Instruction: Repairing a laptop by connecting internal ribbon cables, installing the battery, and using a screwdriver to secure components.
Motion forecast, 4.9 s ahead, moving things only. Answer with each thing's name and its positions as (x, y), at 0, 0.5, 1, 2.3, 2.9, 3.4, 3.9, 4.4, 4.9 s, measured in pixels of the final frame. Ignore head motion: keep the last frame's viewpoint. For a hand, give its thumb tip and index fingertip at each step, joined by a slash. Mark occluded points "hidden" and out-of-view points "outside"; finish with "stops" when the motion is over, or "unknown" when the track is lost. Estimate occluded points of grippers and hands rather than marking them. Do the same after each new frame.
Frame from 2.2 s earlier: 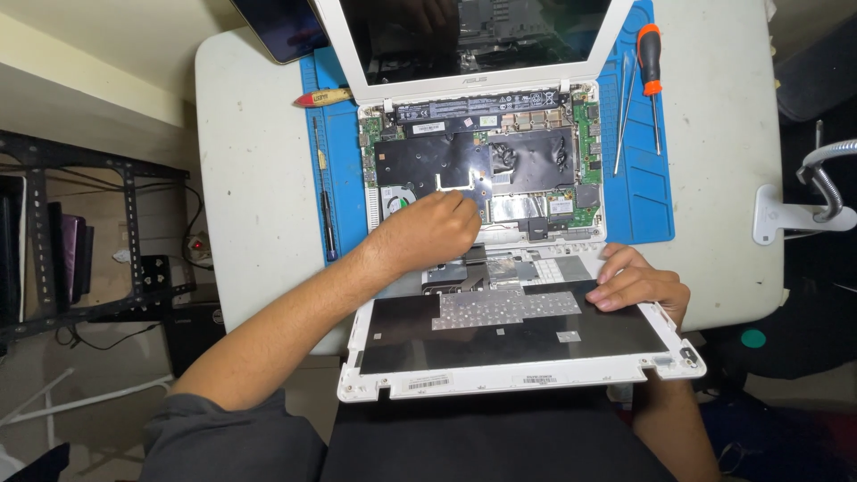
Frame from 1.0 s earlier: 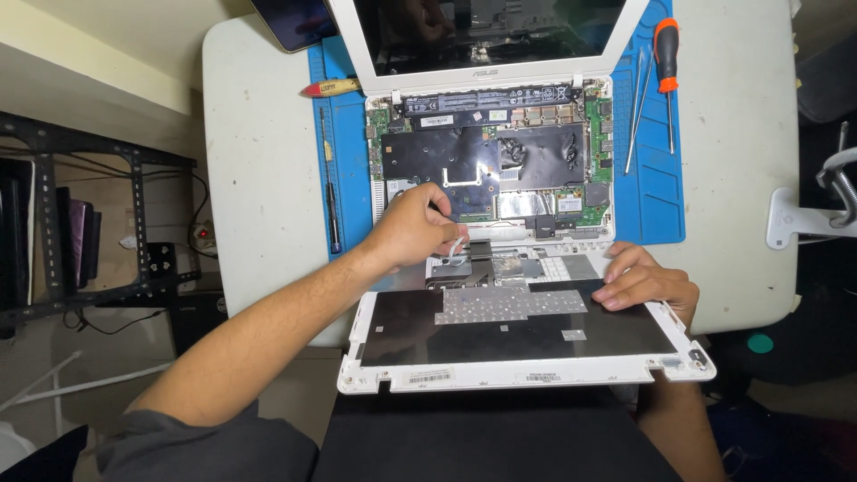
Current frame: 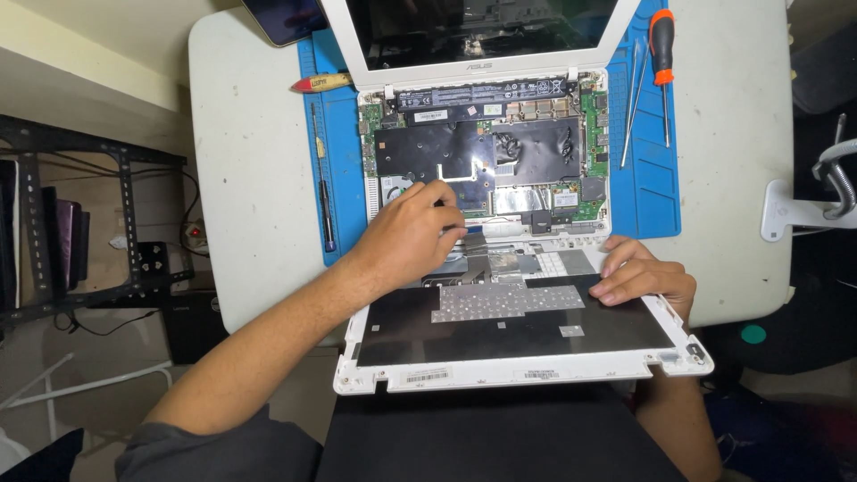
left hand: (456, 230)/(458, 230) (455, 223)/(477, 225) (464, 231)/(458, 236) (471, 244)/(476, 242) (470, 238)/(473, 240) (470, 237)/(473, 238) (469, 237)/(472, 238) (470, 234)/(474, 236) (471, 224)/(479, 215)

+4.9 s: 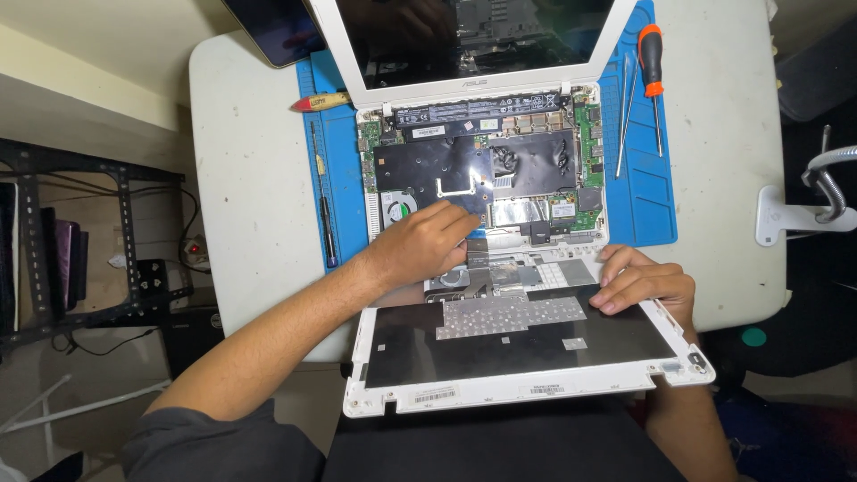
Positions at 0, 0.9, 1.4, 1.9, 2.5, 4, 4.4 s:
left hand: (469, 235)/(477, 225) (463, 242)/(469, 236) (444, 245)/(459, 236) (455, 230)/(459, 209) (379, 202)/(394, 192) (414, 230)/(425, 219) (422, 225)/(431, 223)
right hand: (599, 328)/(607, 314) (601, 325)/(607, 315) (600, 327)/(607, 313) (603, 325)/(609, 312) (628, 333)/(605, 310) stops

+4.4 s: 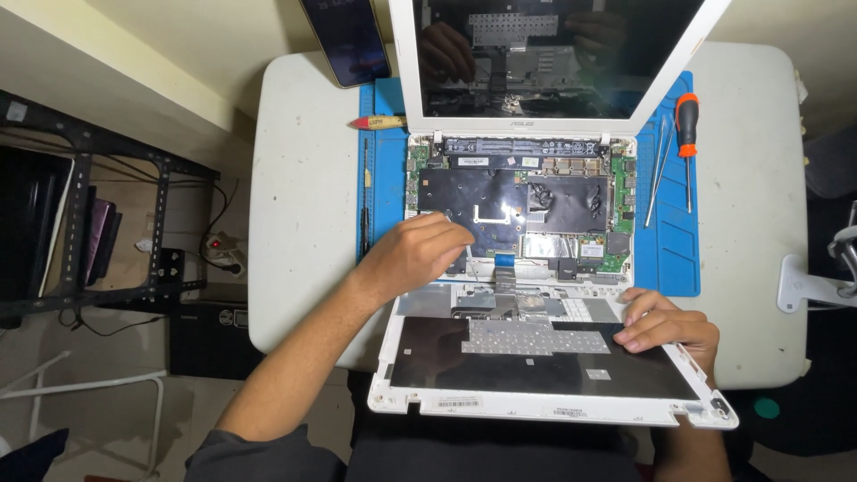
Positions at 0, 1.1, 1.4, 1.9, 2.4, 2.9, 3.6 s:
narrow white ribbon cable: (469, 254) (464, 264) (464, 265) (468, 266) (474, 266) stops
left hand: (463, 242)/(473, 242) (461, 244)/(472, 256) (450, 242)/(468, 260) (475, 259)/(485, 258) stops

